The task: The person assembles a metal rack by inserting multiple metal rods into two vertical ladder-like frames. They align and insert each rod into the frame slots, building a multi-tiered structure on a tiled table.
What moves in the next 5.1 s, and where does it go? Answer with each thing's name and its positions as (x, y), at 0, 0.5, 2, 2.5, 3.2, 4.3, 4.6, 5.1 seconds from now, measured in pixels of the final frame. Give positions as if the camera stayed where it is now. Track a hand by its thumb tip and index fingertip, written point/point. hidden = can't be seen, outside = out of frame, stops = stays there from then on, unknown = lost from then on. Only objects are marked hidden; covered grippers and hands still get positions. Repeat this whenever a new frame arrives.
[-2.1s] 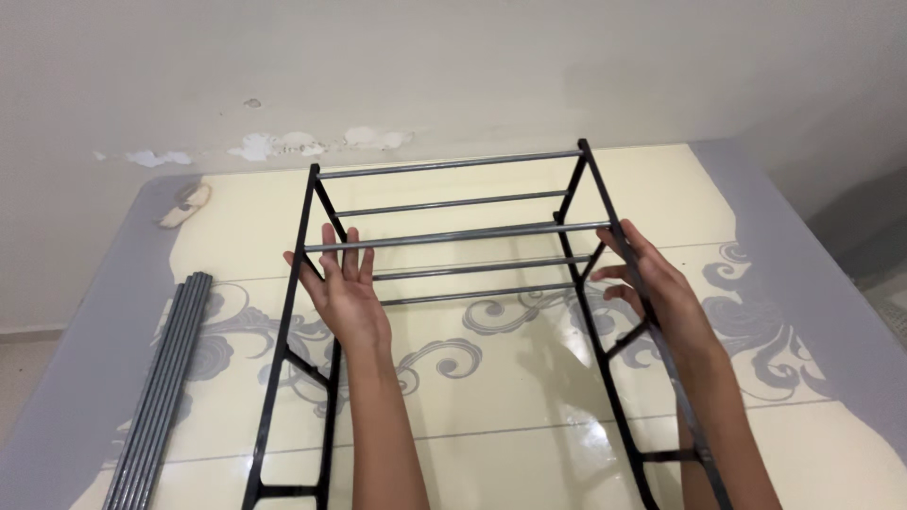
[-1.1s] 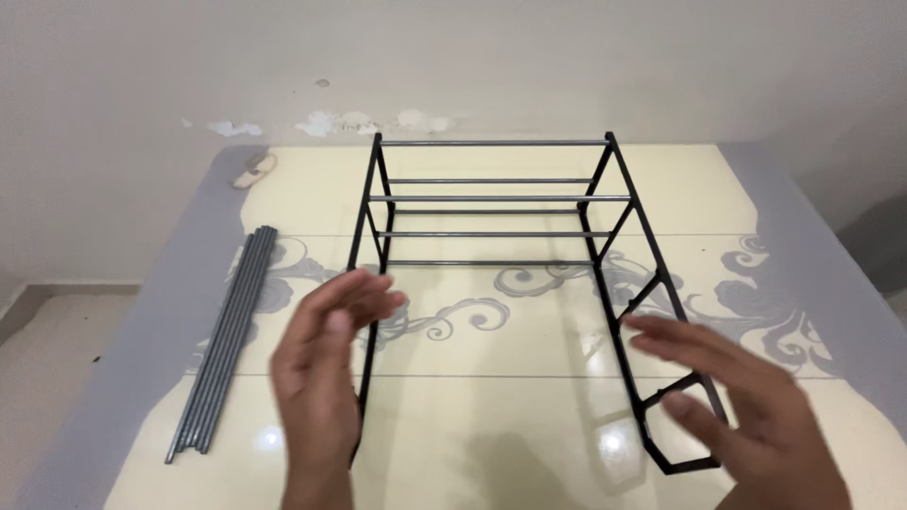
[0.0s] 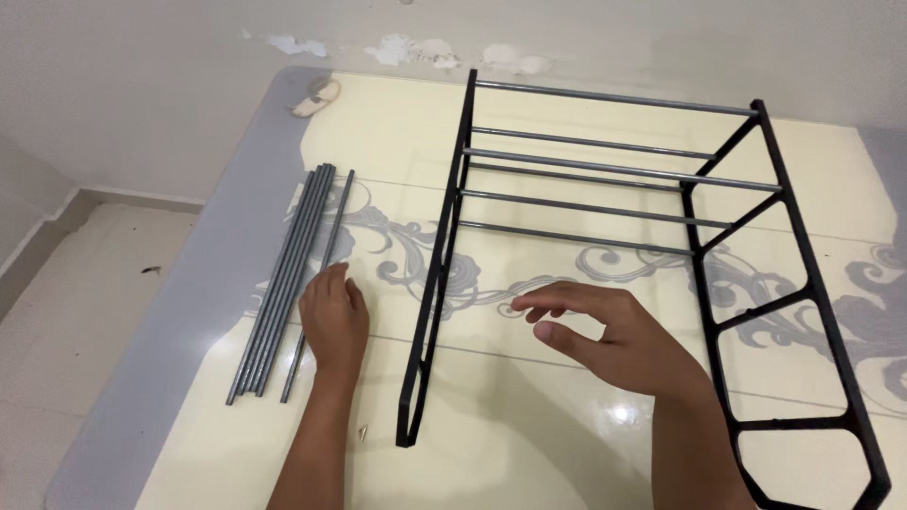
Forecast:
single gray metal rod: (322, 276) (345, 276) (422, 280) (489, 277) (539, 284) (585, 306) stops
left hand: (350, 284)/(346, 267) (335, 287)/(337, 268) (393, 293)/(407, 282) (403, 291)/(408, 278) (419, 292)/(425, 281) (438, 313)/(442, 301) stops
right hand: (537, 328)/(514, 301) (555, 325)/(536, 296) (492, 285)/(486, 259) (582, 274)/(579, 268) (505, 295)/(502, 287) (547, 311)/(544, 307) stops

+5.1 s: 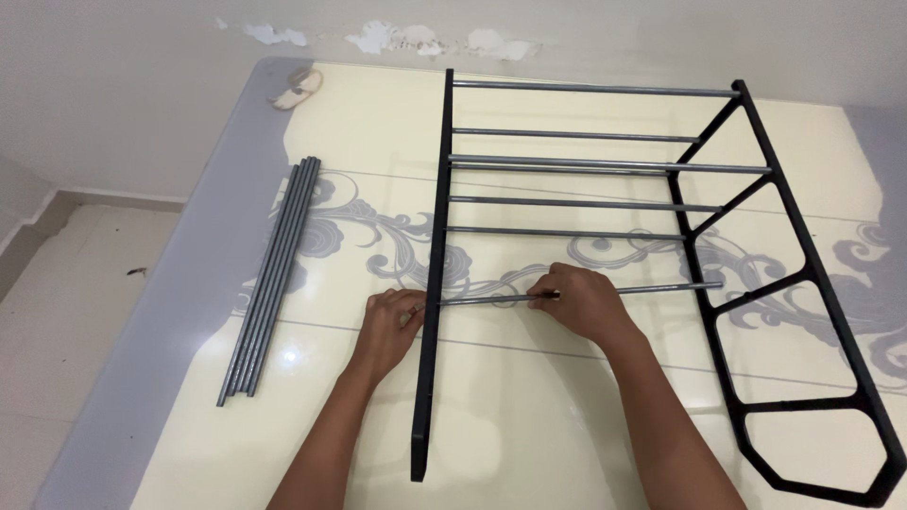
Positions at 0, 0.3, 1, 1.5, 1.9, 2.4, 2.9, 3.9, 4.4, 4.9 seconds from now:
single gray metal rod: (575, 293) (574, 297) (574, 303) (572, 302) (572, 305) (588, 307) (588, 307) (559, 303) (564, 302) (582, 305)
left hand: (424, 312)/(430, 302) (423, 311)/(429, 300) (425, 309)/(431, 301) (426, 307)/(429, 300) (424, 309)/(429, 301) (416, 294)/(420, 274) (508, 426)/(511, 404) (615, 309)/(618, 304) (613, 309)/(622, 305) (612, 360)/(619, 333)
right hand: (531, 303)/(535, 297) (530, 306)/(539, 297) (528, 307)/(535, 304) (526, 305)/(528, 301) (524, 305)/(524, 302) (540, 300)/(539, 269) outside (714, 310)/(711, 304) (709, 312)/(707, 307) (734, 318)/(735, 303)

